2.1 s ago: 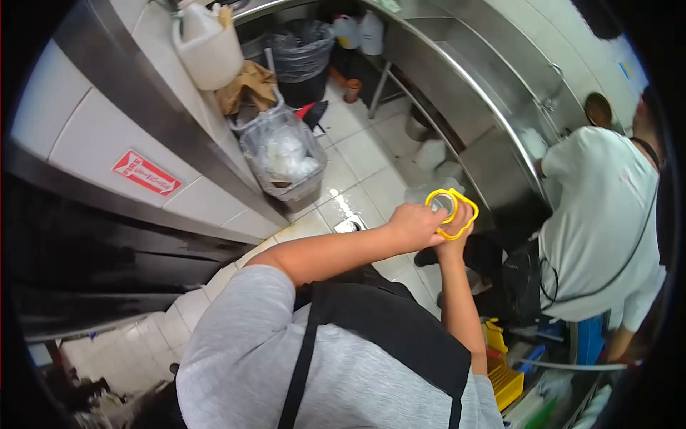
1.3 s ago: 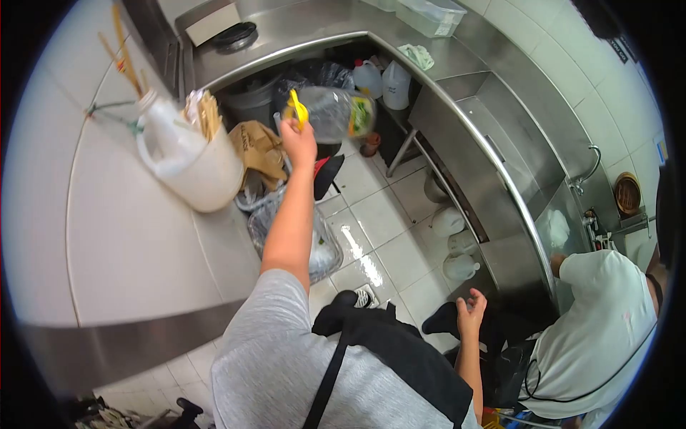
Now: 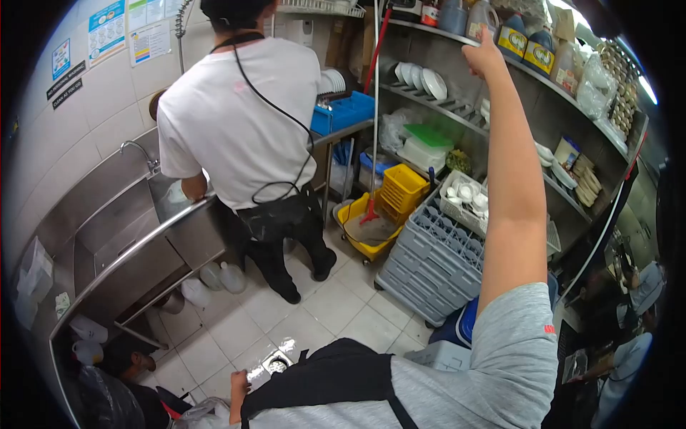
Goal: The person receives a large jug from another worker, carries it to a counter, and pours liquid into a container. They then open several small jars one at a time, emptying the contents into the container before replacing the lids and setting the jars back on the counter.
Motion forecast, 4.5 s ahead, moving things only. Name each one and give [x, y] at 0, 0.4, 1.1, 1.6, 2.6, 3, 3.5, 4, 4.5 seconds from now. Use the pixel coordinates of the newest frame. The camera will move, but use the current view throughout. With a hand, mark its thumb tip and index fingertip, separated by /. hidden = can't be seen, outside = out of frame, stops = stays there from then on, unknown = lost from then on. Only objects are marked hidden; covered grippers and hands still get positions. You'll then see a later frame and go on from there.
left hand: [247, 370]/[246, 374] [272, 377]/[266, 380] [289, 337]/[281, 341] [265, 355]/[259, 358] [267, 348]/[261, 350] [268, 344]/[262, 348] [270, 349]/[264, 354] stops
right hand: [464, 52]/[479, 35] [434, 309]/[437, 301] [422, 376]/[425, 373] [414, 372]/[414, 368] [402, 367]/[405, 368] stops

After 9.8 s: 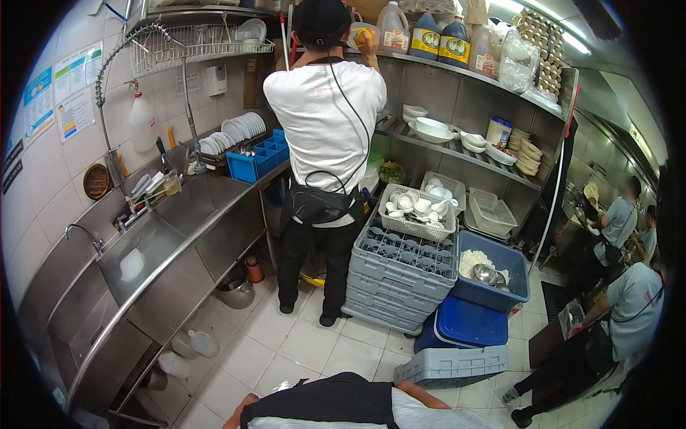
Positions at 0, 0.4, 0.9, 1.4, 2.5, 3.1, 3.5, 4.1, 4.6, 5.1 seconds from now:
large clear jug of liquid with yellow handle: [357, 39] [357, 39] [357, 39] [357, 39] [357, 39] [488, 286] [588, 381] hidden hidden hidden
yellow jug cap: [362, 38] [362, 38] [362, 38] [362, 38] [362, 38] [564, 244] hidden hidden hidden hidden
right hand: [389, 393]/[393, 391] [387, 392]/[392, 390] [390, 389]/[391, 386] [403, 309]/[406, 301] [418, 137]/[440, 119] [529, 263]/[527, 248] [588, 380]/[589, 370] unknown

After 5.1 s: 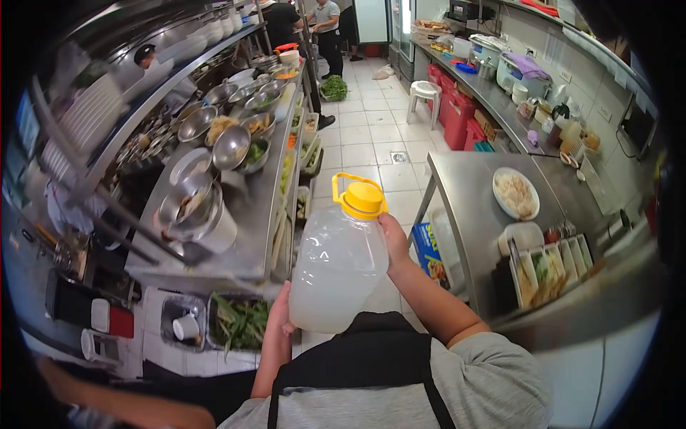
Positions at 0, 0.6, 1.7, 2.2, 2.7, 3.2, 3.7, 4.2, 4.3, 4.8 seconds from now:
large clear jug of liquid with yellow handle: [339, 266] [370, 104] [398, 41] [417, 20] [431, 23] [433, 26] [434, 28] [431, 24] stops
yellow jug cap: [363, 197] [386, 69] [411, 41] [444, 39] [456, 38] [446, 29] stops
left hand: [288, 280]/[310, 279] [332, 127]/[345, 129] [381, 56]/[387, 60] [421, 48]/[423, 51] [439, 46]/[441, 48] [438, 32]/[442, 29] stops
right hand: [380, 213]/[365, 210] [395, 86]/[385, 84] [413, 46]/[410, 45] [442, 40]/[441, 39] [451, 37]/[452, 38] [445, 27]/[448, 27] stops

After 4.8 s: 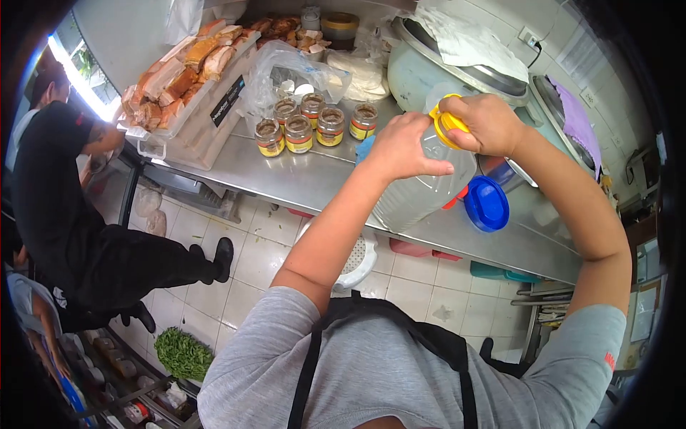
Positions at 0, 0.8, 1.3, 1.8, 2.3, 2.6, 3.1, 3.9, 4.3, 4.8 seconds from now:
large clear jug of liquid with yellow handle: [423, 180] [421, 171] [412, 161] [397, 158] [394, 159] [394, 162] [393, 161] [401, 145] [395, 141] [368, 127]
yellow jug cap: [453, 122] [507, 165] [474, 160] [438, 155] [433, 152] [432, 154] [432, 155] [447, 149] [429, 121] [398, 82]
left hand: [446, 170]/[431, 121] [416, 178]/[393, 130] [369, 145]/[391, 140] [358, 145]/[396, 153] [358, 147]/[399, 152] [360, 152]/[401, 158] [358, 150]/[405, 155] [367, 126]/[395, 133] [367, 122]/[383, 112] [400, 113]/[402, 77]
right hand: [448, 131]/[448, 110] [494, 157]/[497, 149] [458, 160]/[457, 153] [420, 137]/[438, 139] [414, 134]/[433, 136] [413, 138]/[432, 138] [413, 139]/[432, 139] [434, 131]/[445, 133] [454, 160]/[457, 156] [383, 65]/[396, 60]

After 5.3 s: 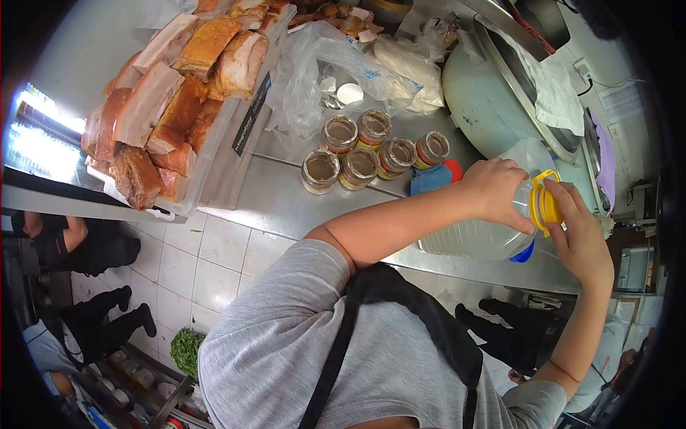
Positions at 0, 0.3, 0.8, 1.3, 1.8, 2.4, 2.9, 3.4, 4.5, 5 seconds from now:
large clear jug of liquid with yellow handle: [477, 220] [479, 221] [481, 213] [483, 215] [482, 221] [394, 289] [371, 301] [374, 302] [503, 265] [500, 272]
yellow jug cap: [549, 205] [580, 200] [560, 211] [575, 217] [581, 204] [425, 275] [315, 302] [326, 301] [606, 226] [549, 237]
small glass jar with yellow label: [320, 172] [320, 172] [320, 172] [320, 172] [319, 173] [291, 283] [276, 308] [277, 313] [310, 169] [337, 247]
left hand: [524, 232]/[520, 178] [526, 227]/[522, 176] [493, 221]/[480, 170] [403, 201]/[356, 189] [340, 186]/[298, 165] [309, 296]/[263, 275] [293, 312]/[252, 295] [297, 314]/[256, 293] [329, 171]/[288, 152] [498, 252]/[494, 209]
right hand: [557, 225]/[552, 185] [580, 213]/[577, 183] [564, 215]/[562, 188] [570, 210]/[575, 199] [577, 202]/[584, 183] [401, 289]/[400, 251] [304, 314]/[287, 288] [314, 313]/[300, 285] [595, 222]/[610, 207] [550, 238]/[558, 210]

